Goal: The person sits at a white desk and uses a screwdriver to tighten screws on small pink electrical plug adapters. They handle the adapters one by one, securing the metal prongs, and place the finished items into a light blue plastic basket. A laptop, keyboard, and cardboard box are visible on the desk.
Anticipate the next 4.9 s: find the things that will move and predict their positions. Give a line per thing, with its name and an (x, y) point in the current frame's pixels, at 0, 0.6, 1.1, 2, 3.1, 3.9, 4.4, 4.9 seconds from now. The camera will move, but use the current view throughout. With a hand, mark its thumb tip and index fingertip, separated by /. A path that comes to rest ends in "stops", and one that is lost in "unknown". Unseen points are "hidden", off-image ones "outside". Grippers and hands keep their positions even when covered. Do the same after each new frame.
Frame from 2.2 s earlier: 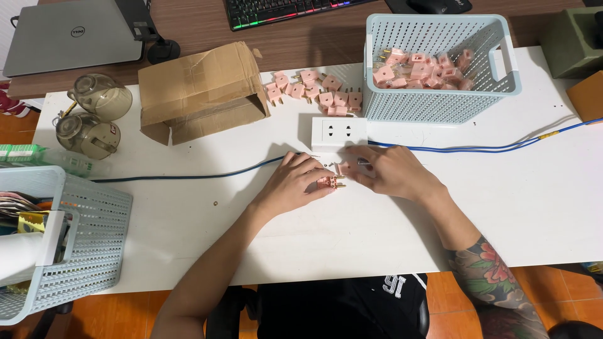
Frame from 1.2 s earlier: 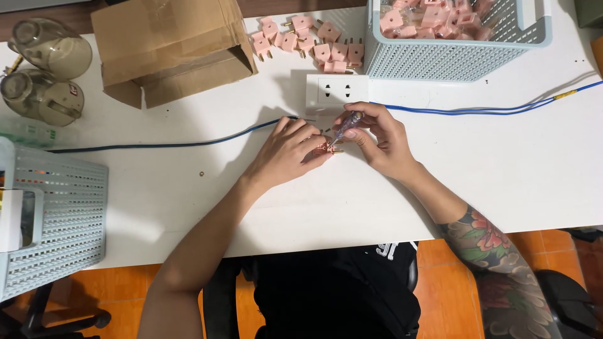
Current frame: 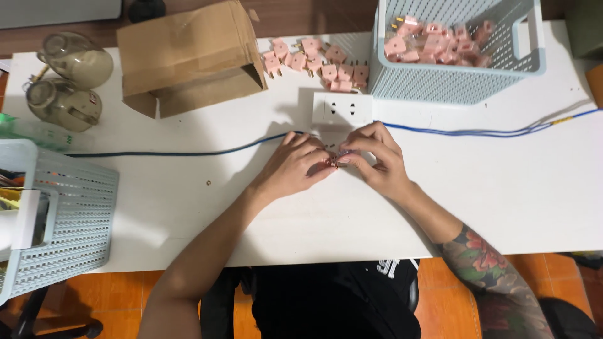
clear-handled screwdriver: (343, 155) (345, 154) (341, 154) (345, 155) (362, 131) (355, 136) stops
dark blue cable with stripped end: (196, 153) (196, 153) (196, 153) (196, 153) (196, 153) (199, 156) (191, 167) (197, 166)
left hand: (335, 172)/(327, 161) (333, 171)/(330, 159) (334, 173)/(333, 160) (336, 173)/(332, 158) (320, 153)/(321, 139) (298, 133)/(303, 125) (281, 141)/(292, 135) (326, 172)/(323, 160)
right hand: (343, 156)/(342, 144) (347, 154)/(340, 137) (343, 158)/(339, 141) (339, 161)/(336, 141) (360, 129)/(369, 121) (362, 141)/(358, 140) (356, 141)/(357, 140) (343, 152)/(346, 149)

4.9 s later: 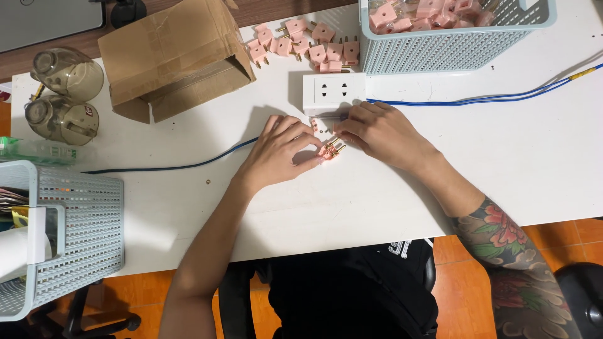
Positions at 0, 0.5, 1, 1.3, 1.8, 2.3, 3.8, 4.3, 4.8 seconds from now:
open pink plug body: (329, 151) (323, 152) (322, 152) (323, 154) (317, 160) stops
dark blue cable with stripped end: (193, 166) (193, 166) (193, 166) (193, 166) (193, 166) (193, 166) (175, 170) (174, 171) (184, 164)
brass plug prong: (334, 141) (334, 147) (333, 146) (326, 143) (323, 139) (321, 139) (319, 152) (316, 148) (321, 138)
left hand: (322, 158)/(319, 146) (319, 158)/(313, 148) (316, 158)/(312, 147) (321, 147)/(318, 143) (322, 145)/(318, 143) (318, 140)/(318, 137) (277, 133)/(267, 136) (286, 137)/(282, 152) (301, 139)/(294, 146)
right hand: (339, 136)/(342, 131) (331, 144)/(337, 141) (335, 147)/(339, 143) (329, 146)/(331, 142) (327, 144)/(327, 142) (327, 142)/(328, 139) (321, 156)/(324, 152) (319, 153)/(323, 147) (323, 142)/(325, 135)

